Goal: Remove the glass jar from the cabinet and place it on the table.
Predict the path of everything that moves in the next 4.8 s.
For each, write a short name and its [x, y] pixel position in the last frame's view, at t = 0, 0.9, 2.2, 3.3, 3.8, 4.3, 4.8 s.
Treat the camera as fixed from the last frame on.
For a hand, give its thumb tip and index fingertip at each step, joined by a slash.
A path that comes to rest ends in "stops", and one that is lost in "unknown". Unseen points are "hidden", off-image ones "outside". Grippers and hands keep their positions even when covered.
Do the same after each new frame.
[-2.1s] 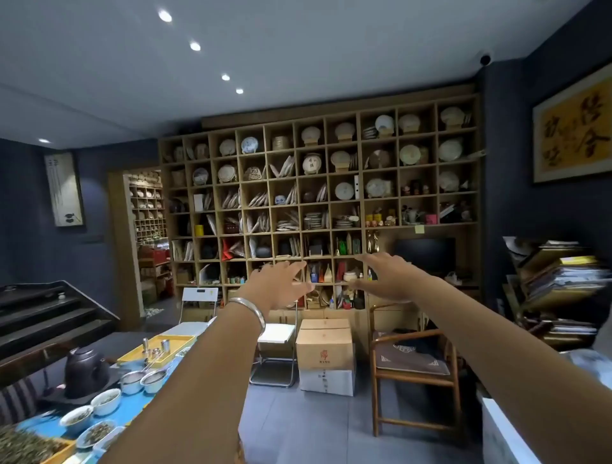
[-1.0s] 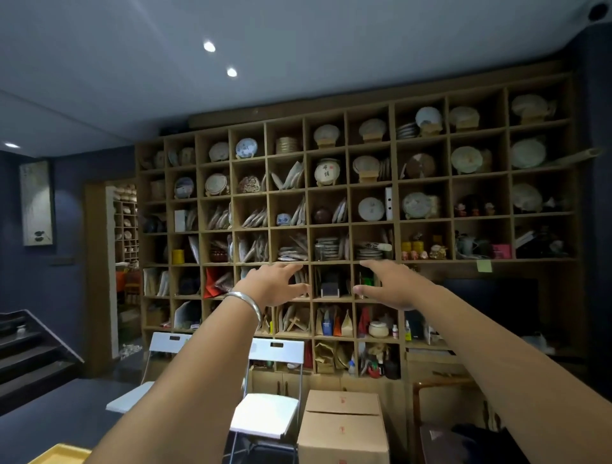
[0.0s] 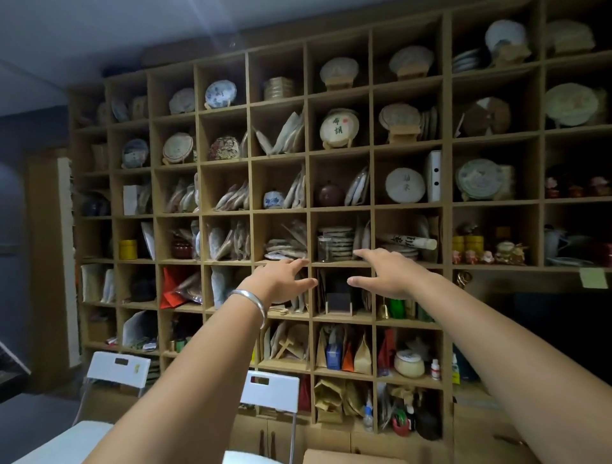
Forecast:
clear glass jar: [323, 251] [323, 251] [325, 252] [322, 257] [250, 263] [139, 291] outside
glass jar lid with knob: [323, 238] [323, 238] [324, 237] [320, 241] [248, 244] [137, 261] outside
left hand: [316, 280]/[307, 257] [315, 251]/[312, 239] [330, 240]/[317, 240] [326, 247]/[322, 244] [256, 254]/[251, 249] [153, 271]/[132, 267] outside
right hand: [347, 278]/[354, 247] [327, 250]/[335, 235] [322, 252]/[331, 249] [317, 260]/[323, 256] [246, 270]/[250, 264] [143, 301]/[133, 289] outside

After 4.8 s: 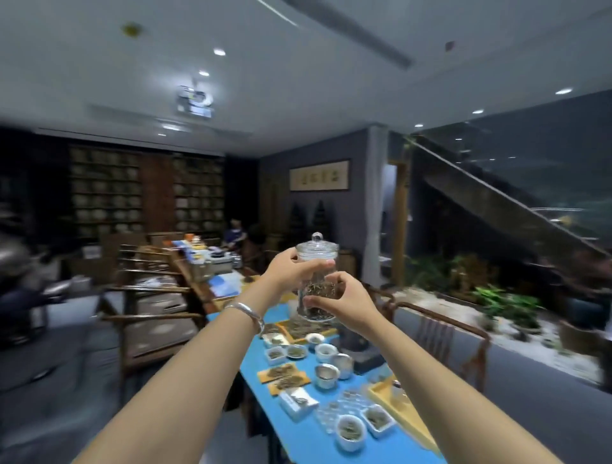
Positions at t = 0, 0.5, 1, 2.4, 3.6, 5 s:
clear glass jar: [318, 285] [127, 267] [111, 262] [147, 236] [262, 255] [257, 310]
glass jar lid with knob: [318, 246] [125, 233] [109, 238] [146, 223] [260, 243] [257, 301]
left hand: [333, 263]/[324, 255] [141, 248]/[140, 243] [122, 246]/[119, 244] [152, 227]/[152, 227] [260, 248]/[267, 248] [251, 308]/[262, 305]
right hand: [303, 298]/[320, 281] [112, 278]/[136, 264] [101, 271]/[115, 260] [140, 239]/[150, 235] [256, 255]/[266, 255] [249, 310]/[260, 311]

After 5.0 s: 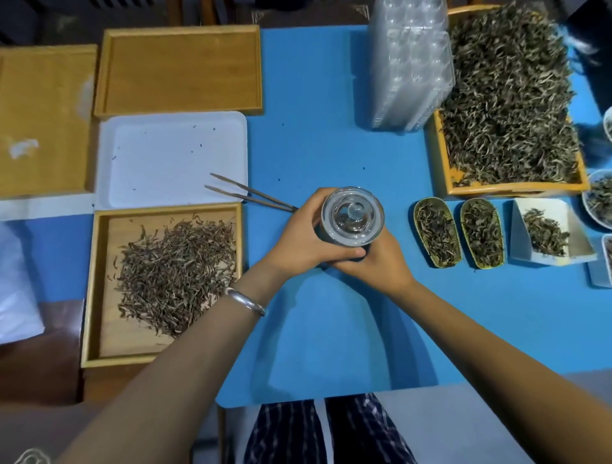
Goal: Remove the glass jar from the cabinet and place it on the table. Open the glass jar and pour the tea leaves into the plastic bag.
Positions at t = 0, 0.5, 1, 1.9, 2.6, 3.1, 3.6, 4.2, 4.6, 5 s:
clear glass jar: [346, 226] [346, 231] [336, 230] [345, 229] [348, 227] [347, 232] [297, 256] [294, 260] [189, 260] [2, 274]
glass jar lid with knob: [353, 215] [354, 220] [344, 222] [385, 203] [377, 275] stops
left hand: [358, 253]/[343, 200] [363, 257]/[347, 204] [352, 237]/[350, 206] [364, 256]/[351, 206] [365, 255]/[346, 208] [360, 266]/[350, 210] [318, 284]/[296, 229] [283, 286]/[272, 248] [153, 275]/[150, 248] outside
right hand: [326, 257]/[337, 215] [370, 226]/[389, 188] [320, 239]/[334, 190] [359, 199]/[362, 185] [401, 261]/[384, 256] [343, 279]/[364, 220] [297, 288]/[298, 239] [273, 294]/[289, 240] [176, 303]/[175, 234] outside

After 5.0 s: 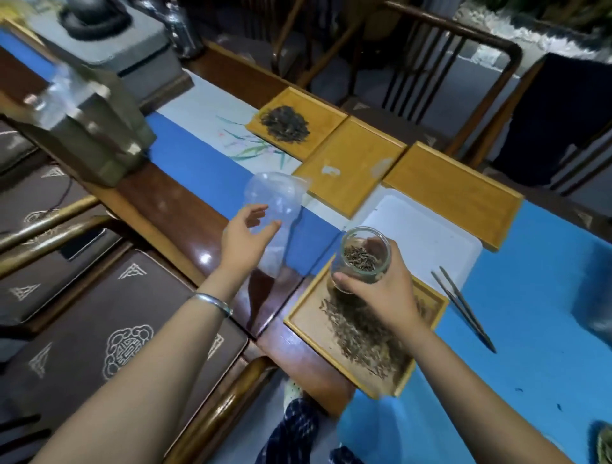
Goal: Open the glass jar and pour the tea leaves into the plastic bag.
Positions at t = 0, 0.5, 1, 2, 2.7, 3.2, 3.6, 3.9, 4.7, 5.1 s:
clear glass jar: [361, 258] [327, 229] [361, 237] outside outside outside outside outside outside outside
translucent plastic bag: [275, 215] [277, 216] [307, 235] [502, 453] [456, 438] outside [529, 460] [529, 461] [535, 459] [530, 442]
left hand: [278, 222]/[267, 210] [294, 208]/[255, 179] [302, 224]/[284, 199] outside/[531, 414] outside/[542, 446] [563, 454]/[563, 427] [555, 443]/[549, 425] [539, 439]/[535, 423] [553, 442]/[546, 424] [545, 426]/[543, 409]
right hand: [334, 276]/[364, 240] [302, 243]/[332, 215] [333, 246]/[368, 222] outside outside outside outside outside outside outside

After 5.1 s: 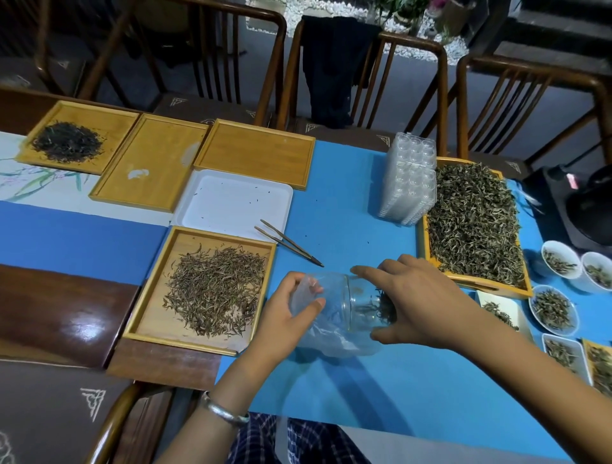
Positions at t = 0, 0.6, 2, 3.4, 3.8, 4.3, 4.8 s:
clear glass jar: [370, 304] [365, 292] [386, 345] [376, 342] [382, 353] [385, 350] [377, 352]
translucent plastic bag: [330, 316] [331, 305] [334, 339] [333, 340] [336, 343] [336, 342] [330, 344]
left hand: [320, 299]/[315, 288] [328, 281]/[320, 274] [357, 313]/[358, 300] [346, 310]/[349, 307] [354, 314]/[356, 311] [349, 311]/[353, 315] [353, 317]/[356, 320]
right hand: [370, 336]/[349, 268] [367, 331]/[352, 265] [380, 371]/[375, 310] [371, 371]/[371, 317] [378, 385]/[376, 325] [375, 380]/[378, 322] [378, 372]/[374, 328]

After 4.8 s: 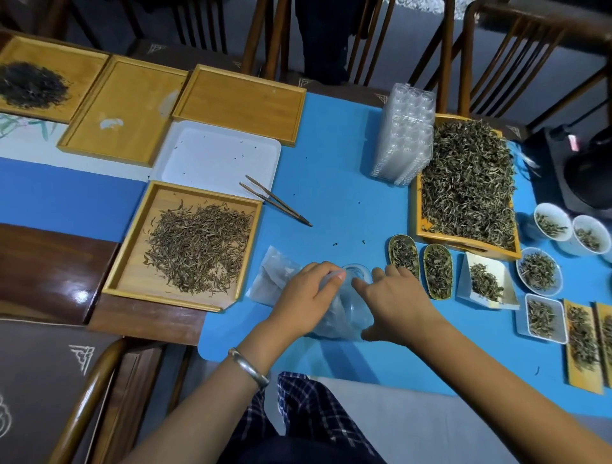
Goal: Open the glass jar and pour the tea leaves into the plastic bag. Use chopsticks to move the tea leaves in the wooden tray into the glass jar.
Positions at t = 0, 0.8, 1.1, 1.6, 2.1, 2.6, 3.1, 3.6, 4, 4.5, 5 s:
clear glass jar: [361, 306] [377, 304] [389, 322] [388, 329] [387, 329] [387, 329] [387, 329] [387, 329] hidden hidden hidden
translucent plastic bag: [316, 299] [318, 297] [317, 294] [321, 297] [318, 295] [320, 273] [280, 225] [174, 219] [69, 182] [50, 180] [95, 195]
left hand: [339, 272]/[342, 276] [318, 258]/[332, 265] [301, 248]/[320, 258] [300, 252]/[317, 262] [297, 254]/[314, 264] [305, 249]/[308, 252] [286, 279]/[281, 240] [160, 216]/[158, 203] [63, 229]/[53, 216] [33, 211]/[22, 204] [78, 218]/[70, 217]
right hand: [363, 327]/[360, 284] [368, 333]/[380, 284] [372, 347]/[393, 299] [368, 360]/[392, 322] [296, 333]/[312, 314] [314, 290]/[309, 283] [321, 230]/[304, 230] [195, 248]/[196, 233] [77, 198]/[81, 187] [57, 210]/[66, 202] [104, 222]/[117, 223]

